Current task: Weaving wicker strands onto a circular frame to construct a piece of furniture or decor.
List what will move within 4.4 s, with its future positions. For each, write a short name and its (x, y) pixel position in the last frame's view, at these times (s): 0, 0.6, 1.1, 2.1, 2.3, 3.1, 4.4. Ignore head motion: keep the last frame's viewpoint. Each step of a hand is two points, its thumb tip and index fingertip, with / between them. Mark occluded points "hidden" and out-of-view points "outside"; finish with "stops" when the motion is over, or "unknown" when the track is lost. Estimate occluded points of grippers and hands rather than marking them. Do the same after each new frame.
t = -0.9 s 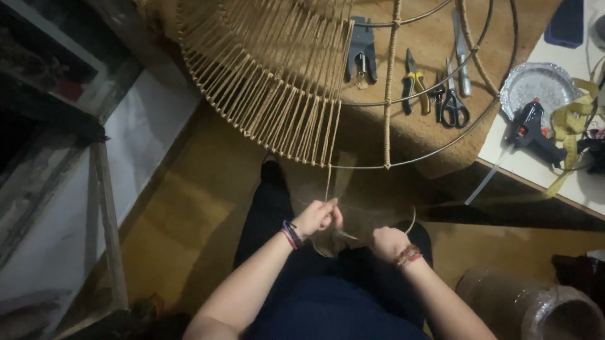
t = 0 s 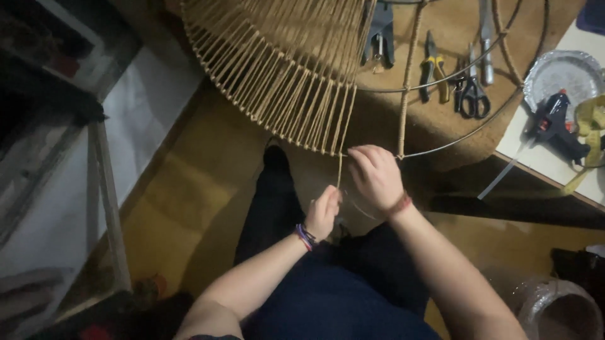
long tan wicker strand: (340, 187) (341, 182) (346, 131) (370, 45) (381, 123) (361, 180) (372, 170)
left hand: (335, 194)/(338, 200) (341, 197)/(348, 202) (336, 122)/(339, 130) (322, 180)/(317, 175) (338, 181)/(354, 188) (351, 182)/(341, 200) (341, 180)/(345, 193)
right hand: (356, 166)/(351, 155) (342, 158)/(342, 153) (370, 156)/(355, 151) (375, 45)/(366, 60) (356, 145)/(345, 139) (365, 217)/(359, 211) (394, 187)/(388, 196)

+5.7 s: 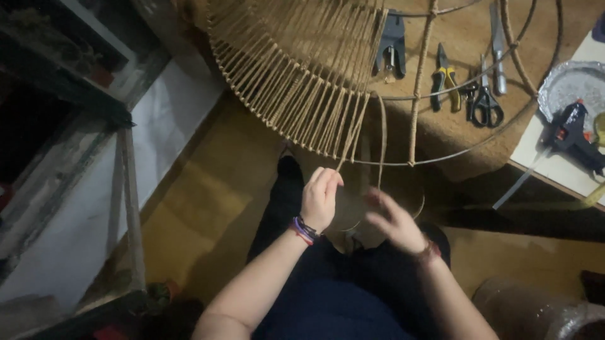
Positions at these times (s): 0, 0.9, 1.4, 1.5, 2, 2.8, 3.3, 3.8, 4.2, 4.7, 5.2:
long tan wicker strand: (380, 179) (329, 176) (367, 119) (366, 116) (391, 39) (413, 15) (394, 70) (358, 141) (344, 151) (337, 126) (370, 113)
left hand: (334, 176)/(338, 186) (373, 159)/(359, 138) (377, 143)/(366, 134) (378, 145)/(373, 147) (397, 61)/(400, 45) outside (373, 98)/(358, 115) (366, 90)/(381, 111) (351, 94)/(364, 103) (348, 79)/(354, 100) (351, 103)/(347, 102)
right hand: (370, 218)/(371, 194) (458, 120)/(442, 121) (370, 81)/(364, 97) (368, 88)/(364, 102) (390, 10)/(399, 23) (412, 44)/(418, 42) outside (366, 175)/(366, 177) (362, 195)/(370, 202) (366, 118)/(362, 113) (386, 116)/(373, 124)

